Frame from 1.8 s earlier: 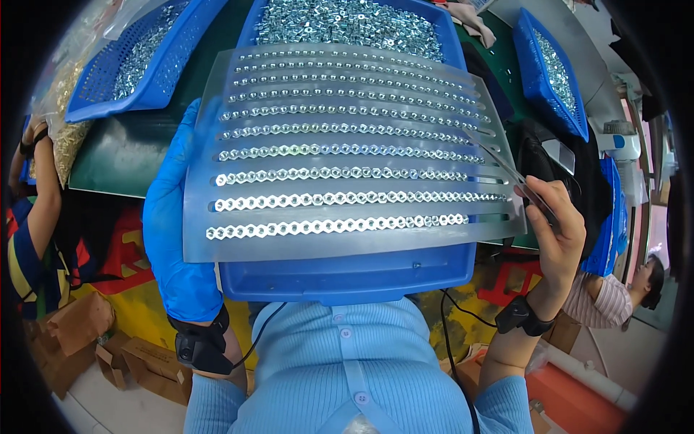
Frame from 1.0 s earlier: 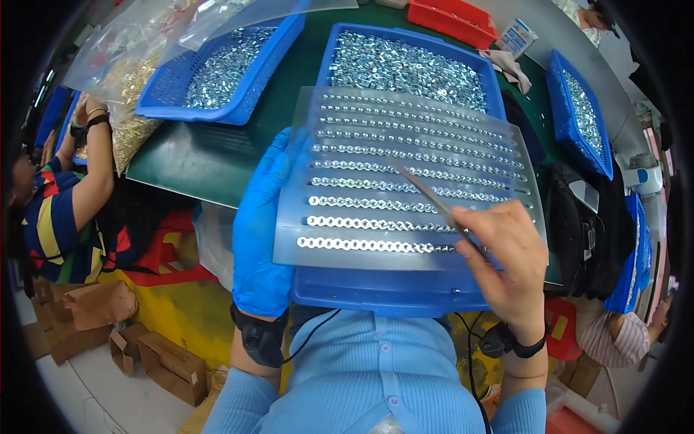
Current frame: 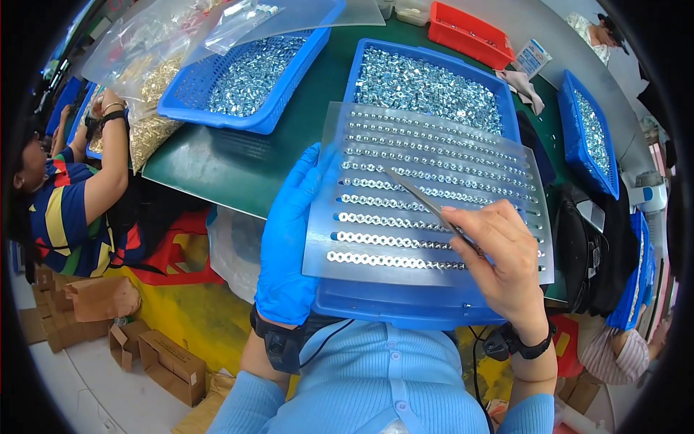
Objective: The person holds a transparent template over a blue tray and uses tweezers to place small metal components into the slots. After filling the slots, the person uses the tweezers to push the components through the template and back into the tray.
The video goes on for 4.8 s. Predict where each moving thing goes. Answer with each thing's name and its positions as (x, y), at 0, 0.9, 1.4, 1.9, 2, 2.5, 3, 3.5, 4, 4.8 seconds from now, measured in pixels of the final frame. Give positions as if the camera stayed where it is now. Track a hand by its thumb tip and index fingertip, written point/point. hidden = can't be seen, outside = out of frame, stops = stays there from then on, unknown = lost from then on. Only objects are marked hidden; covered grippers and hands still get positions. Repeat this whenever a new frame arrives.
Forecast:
metal tweezers: (432, 208) (387, 206) (412, 206) (414, 208) (422, 209) (461, 216) (486, 220) (389, 221) (435, 225) (490, 232)
right hand: (454, 242)/(447, 209) (416, 242)/(402, 211) (439, 241)/(429, 209) (441, 244)/(433, 214) (448, 244)/(439, 213) (482, 250)/(480, 220) (497, 257)/(500, 227) (422, 260)/(413, 231) (459, 255)/(454, 228) (507, 267)/(508, 238)

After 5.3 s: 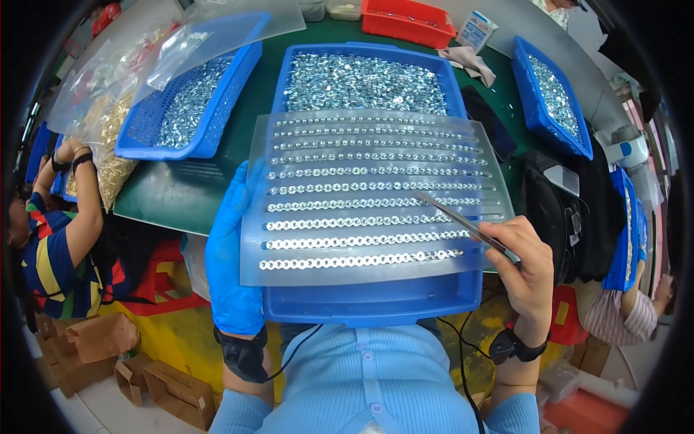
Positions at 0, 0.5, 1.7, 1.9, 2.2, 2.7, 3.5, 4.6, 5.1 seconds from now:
metal tweezers: (467, 225) (486, 227) (525, 228) (525, 227) (530, 225) (526, 217) (451, 241) (325, 244) (351, 239)
left hand: (241, 193)/(254, 165) (244, 193)/(254, 166) (239, 194)/(254, 172) (239, 194)/(254, 171) (236, 194)/(247, 169) (223, 186)/(243, 170) (240, 190)/(257, 162) (245, 182)/(262, 157) (244, 183)/(261, 158)
right hand: (485, 254)/(483, 223) (502, 255)/(499, 226) (535, 254)/(535, 227) (537, 254)/(538, 228) (540, 254)/(542, 229) (542, 248)/(544, 219) (475, 277)/(484, 248) (358, 273)/(339, 249) (383, 268)/(369, 244)

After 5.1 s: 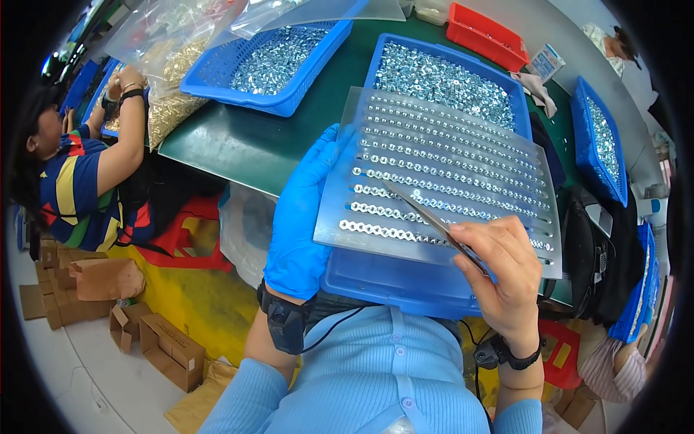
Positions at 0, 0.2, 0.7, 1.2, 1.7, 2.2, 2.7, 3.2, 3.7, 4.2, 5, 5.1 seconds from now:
metal tweezers: (435, 222) (453, 223) (489, 234) (515, 243) (529, 248) (537, 249) (552, 256) (563, 261) (561, 256) (432, 248) (429, 236) (436, 237)
left hand: (331, 147)/(347, 128) (330, 146)/(345, 127) (324, 147)/(340, 130) (322, 148)/(340, 128) (321, 150)/(338, 130) (316, 151)/(331, 133) (316, 149)/(330, 131) (313, 150)/(327, 132) (312, 150)/(327, 132) (333, 145)/(347, 125) stops
right hand: (454, 257)/(455, 230) (471, 258)/(474, 232) (500, 267)/(508, 241) (523, 272)/(532, 249) (534, 277)/(544, 255) (545, 281)/(555, 260) (557, 284)/(567, 264) (567, 289)/(575, 268) (563, 286)/(572, 265) (451, 278)/(452, 254) (453, 270)/(452, 242) (460, 271)/(460, 243)

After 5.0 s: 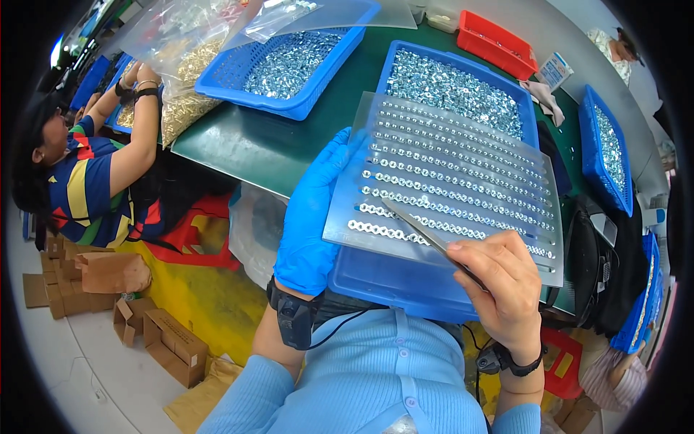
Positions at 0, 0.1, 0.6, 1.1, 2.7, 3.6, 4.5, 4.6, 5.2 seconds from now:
metal tweezers: (434, 241) (441, 242) (478, 251) (508, 259) (566, 275) (567, 274) (567, 259) (574, 262) (566, 278)
left hand: (341, 150)/(358, 131) (341, 149)/(359, 132) (339, 150)/(354, 132) (338, 149)/(358, 134) (324, 155)/(341, 140) (328, 154)/(338, 134) (342, 151)/(348, 125) (345, 150)/(349, 123) (352, 149)/(355, 121)
right hand: (456, 274)/(455, 247) (463, 275)/(462, 248) (492, 281)/(496, 257) (517, 287)/(525, 265) (575, 296)/(580, 279) (575, 296)/(581, 281) (587, 268)/(583, 254) (592, 273)/(589, 257) (604, 285)/(600, 267)

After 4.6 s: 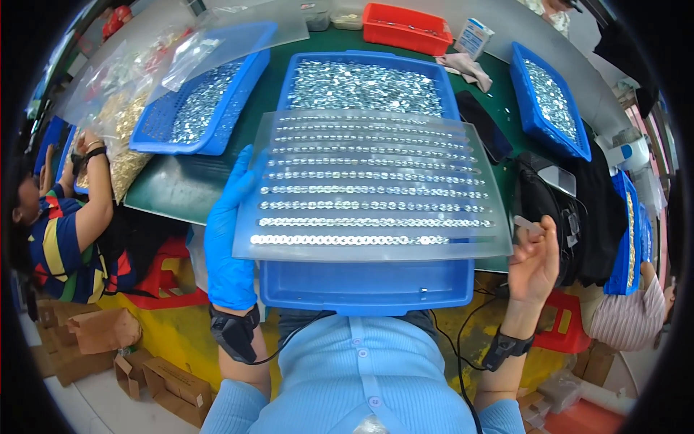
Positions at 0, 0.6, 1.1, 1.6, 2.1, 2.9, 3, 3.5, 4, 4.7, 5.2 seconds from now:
transparent slotted template: (371, 179) (360, 179) stops
metal tweezers: (527, 225) (510, 245) (356, 270) (320, 261) (313, 263) (335, 257) (346, 257) (377, 255) (410, 257) (406, 257) (353, 259)
right hand: (550, 231)/(544, 215) (559, 242)/(549, 224) (352, 299)/(358, 272) (331, 295)/(324, 269) (323, 294)/(318, 269) (348, 290)/(349, 263) (357, 289)/(359, 262) (389, 286)/(395, 261) (418, 286)/(425, 262) (412, 288)/(420, 263) (366, 291)/(365, 265)

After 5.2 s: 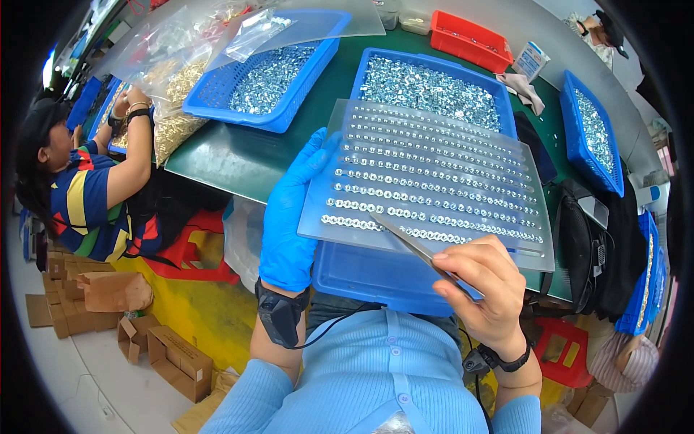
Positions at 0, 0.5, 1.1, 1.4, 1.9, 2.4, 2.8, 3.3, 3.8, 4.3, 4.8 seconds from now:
metal tweezers: (423, 254) (438, 254) (500, 265) (511, 268) (532, 270) (549, 276) (559, 278) (551, 276) (562, 276) (553, 275) (541, 271)
left hand: (320, 153)/(327, 133) (321, 154)/(327, 133) (318, 150)/(324, 129) (311, 148)/(319, 128) (308, 148)/(313, 127) unknown
right hand: (428, 287)/(436, 260) (445, 288)/(455, 261) (501, 294)/(512, 268) (515, 295)/(525, 271) (534, 297)/(543, 276) (551, 297)/(560, 278) (561, 299)/(569, 282) (554, 298)/(563, 280) (567, 296)/(574, 282) (557, 295)/(563, 279) (543, 295)/(551, 275)

